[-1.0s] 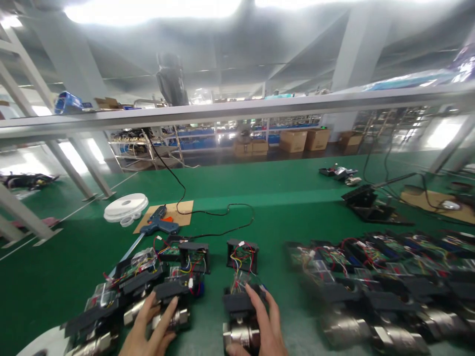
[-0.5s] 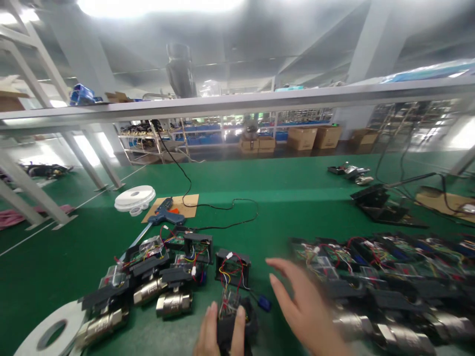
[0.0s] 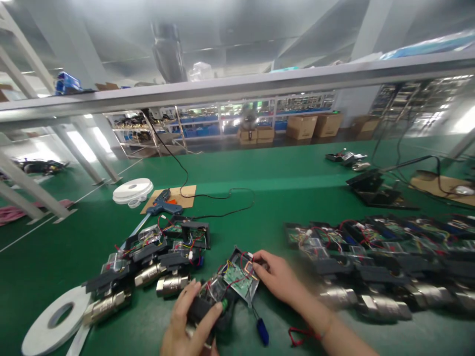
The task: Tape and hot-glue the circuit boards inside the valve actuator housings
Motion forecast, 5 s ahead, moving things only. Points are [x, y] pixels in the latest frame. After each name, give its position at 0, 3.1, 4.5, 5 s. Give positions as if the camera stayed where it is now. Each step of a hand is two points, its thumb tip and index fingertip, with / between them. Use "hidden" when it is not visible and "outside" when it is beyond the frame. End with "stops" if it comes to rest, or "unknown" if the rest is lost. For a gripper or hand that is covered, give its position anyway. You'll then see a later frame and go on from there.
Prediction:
white double-sided tape roll: [56, 318] [129, 339] [137, 335] [183, 308]
left hand: [202, 324]/[220, 304] outside/[130, 326] outside/[139, 339] unknown
right hand: [255, 263]/[251, 264] [265, 295]/[257, 290] [258, 296]/[258, 287] [259, 293]/[258, 289]

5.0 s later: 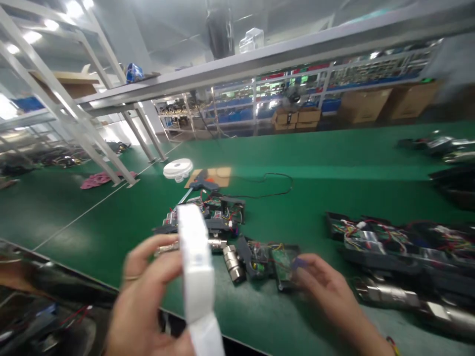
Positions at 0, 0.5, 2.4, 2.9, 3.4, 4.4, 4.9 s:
white double-sided tape roll: [226, 263] [264, 251] hidden hidden [240, 272] hidden hidden
black valve actuator with metal valve: [260, 261] [292, 262] [266, 259] [264, 259] [265, 265] [256, 261] [269, 256]
right hand: [298, 269]/[294, 267] [303, 272]/[297, 267] [305, 263]/[297, 261] [302, 278]/[288, 274] [305, 285]/[286, 276] [280, 278]/[274, 259] [283, 267]/[258, 254]

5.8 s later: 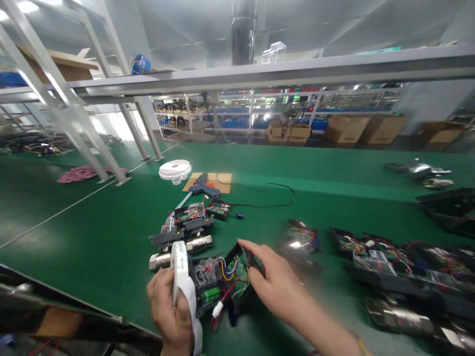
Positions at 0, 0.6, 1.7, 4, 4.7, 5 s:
white double-sided tape roll: [180, 272] [179, 275] [244, 304] [249, 318] [236, 325] [234, 296]
black valve actuator with metal valve: [221, 276] [233, 294] [264, 304] [213, 276] [257, 297] [266, 306]
left hand: [180, 290]/[178, 273] [178, 302]/[178, 278] [261, 323]/[252, 306] [221, 312]/[245, 314] [211, 313]/[228, 304] [201, 289]/[216, 273]
right hand: [257, 266]/[241, 242] outside [284, 317]/[275, 302] [294, 316]/[287, 307] [294, 313]/[286, 307] [283, 332]/[273, 331]

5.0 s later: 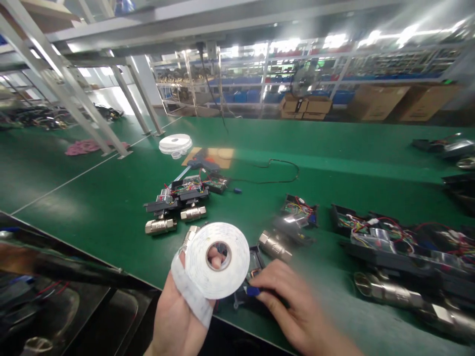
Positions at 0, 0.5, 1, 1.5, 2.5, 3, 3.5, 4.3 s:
white double-sided tape roll: [217, 259] [221, 256] [220, 257] [221, 256] [183, 233] [236, 225] [151, 200] [139, 204]
black valve actuator with metal valve: [250, 270] [250, 267] [250, 266] [250, 266] [219, 225] [278, 228] [254, 212] [260, 213]
black valve actuator with metal valve: [194, 197] [194, 197] [194, 197] [194, 197] [194, 197] [194, 197] [192, 197] [183, 233]
left hand: [187, 252]/[201, 238] [187, 253]/[205, 235] [189, 250]/[206, 239] [193, 246]/[210, 237] [155, 234]/[165, 228] [206, 224]/[217, 222] [165, 200]/[153, 200] [157, 212]/[141, 206]
right hand: [262, 293]/[251, 291] [249, 294]/[238, 298] [254, 297]/[235, 291] [257, 295]/[236, 288] [251, 213]/[251, 218] [268, 194]/[267, 197] [198, 200]/[200, 194] [214, 238]/[217, 222]

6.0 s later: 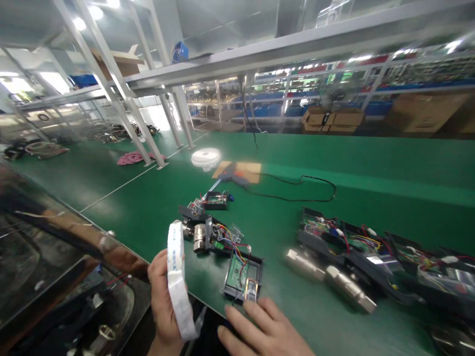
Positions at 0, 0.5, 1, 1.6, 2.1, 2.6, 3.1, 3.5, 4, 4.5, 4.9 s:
white double-sided tape roll: [177, 262] [183, 278] [209, 271] [211, 267] [216, 267] [214, 268] [212, 268] [212, 268] [213, 268] [216, 274] [205, 282]
left hand: [180, 279]/[173, 258] [180, 326]/[182, 282] [215, 291]/[209, 269] [220, 287]/[211, 267] [225, 287]/[217, 266] [223, 293]/[214, 266] [226, 288]/[215, 265] [224, 290]/[218, 266] [224, 288]/[219, 265] [230, 287]/[216, 270] [214, 305]/[205, 283]
right hand: [238, 335]/[224, 329] [241, 308]/[229, 274] [248, 274]/[244, 273] [241, 294]/[236, 295] [238, 302]/[233, 298] [241, 300]/[237, 299] [243, 286]/[240, 291] [245, 286]/[238, 282] [244, 289]/[237, 283] [247, 270]/[245, 273] [256, 264]/[250, 259]

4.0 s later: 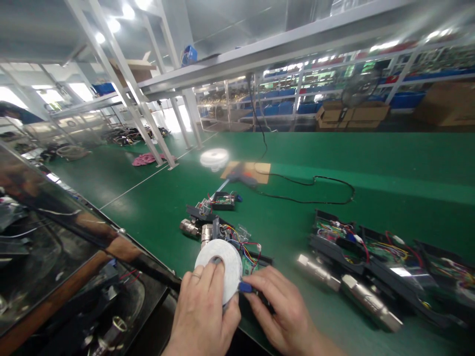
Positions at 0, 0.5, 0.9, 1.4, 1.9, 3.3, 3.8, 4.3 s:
white double-sided tape roll: [219, 269] [222, 276] [211, 283] [215, 276] [219, 271] [200, 272] [193, 257] [188, 245]
black valve actuator with metal valve: [235, 244] [233, 244] [233, 248] [231, 245] [230, 244] [235, 229] [258, 224] [264, 211]
left hand: [230, 290]/[225, 266] [236, 290]/[222, 271] [220, 306]/[211, 284] [226, 299]/[216, 279] [231, 293]/[219, 273] [208, 290]/[198, 274] unknown
right hand: [250, 293]/[242, 286] [254, 273]/[251, 277] [263, 267]/[257, 262] [261, 290]/[247, 282] [258, 296]/[245, 285] [214, 243]/[214, 221] [267, 226]/[247, 217] [220, 205]/[224, 202]

